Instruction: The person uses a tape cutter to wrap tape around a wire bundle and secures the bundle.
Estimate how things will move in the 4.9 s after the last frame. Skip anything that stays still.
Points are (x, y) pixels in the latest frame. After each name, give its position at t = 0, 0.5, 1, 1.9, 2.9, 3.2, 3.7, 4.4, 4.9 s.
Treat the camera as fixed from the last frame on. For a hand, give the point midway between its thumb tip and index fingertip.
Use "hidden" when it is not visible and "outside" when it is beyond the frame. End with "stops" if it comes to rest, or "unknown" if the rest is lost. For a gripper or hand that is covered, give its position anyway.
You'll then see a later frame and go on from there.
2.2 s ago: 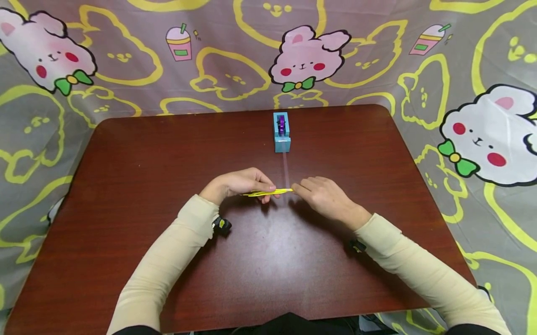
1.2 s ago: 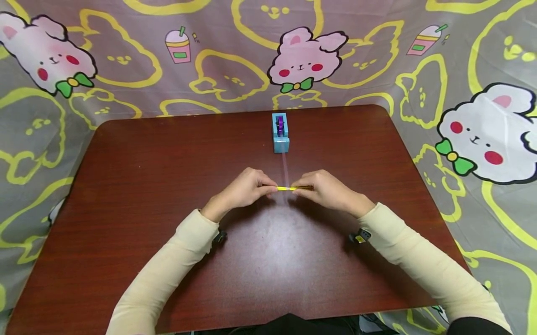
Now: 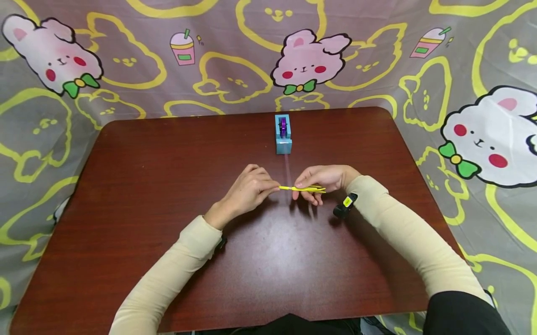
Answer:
right hand: (296, 194) (296, 194) (296, 192) (298, 184) (295, 185) (292, 186) (292, 176) (295, 188) (295, 186)

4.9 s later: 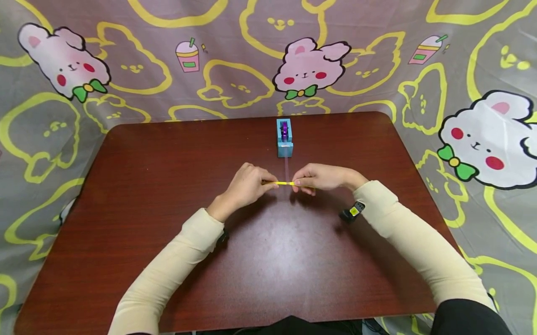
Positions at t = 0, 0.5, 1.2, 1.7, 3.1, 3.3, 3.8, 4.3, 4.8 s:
left hand: (278, 186) (278, 182) (279, 183) (279, 185) (280, 180) (280, 179) (281, 179) (280, 180) (280, 170)
right hand: (296, 188) (297, 187) (297, 182) (296, 183) (294, 174) (291, 177) (294, 184) (295, 183) (295, 178)

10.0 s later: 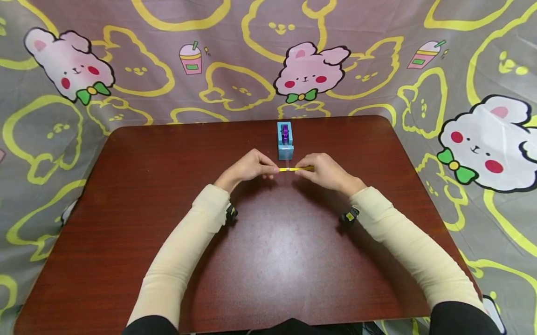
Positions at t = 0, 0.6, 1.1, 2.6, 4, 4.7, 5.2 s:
left hand: (278, 171) (277, 172) (277, 171) (278, 160) stops
right hand: (295, 173) (294, 168) (297, 164) (299, 168) (295, 155) (296, 165) (296, 167)

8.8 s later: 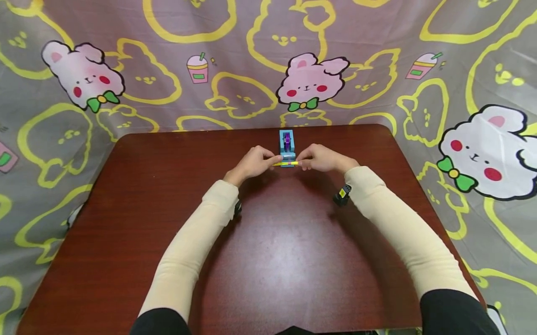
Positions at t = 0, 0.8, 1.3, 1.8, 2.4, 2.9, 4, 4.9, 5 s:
left hand: (280, 163) (280, 165) (280, 164) (280, 161) (280, 162) (282, 159) (286, 148) stops

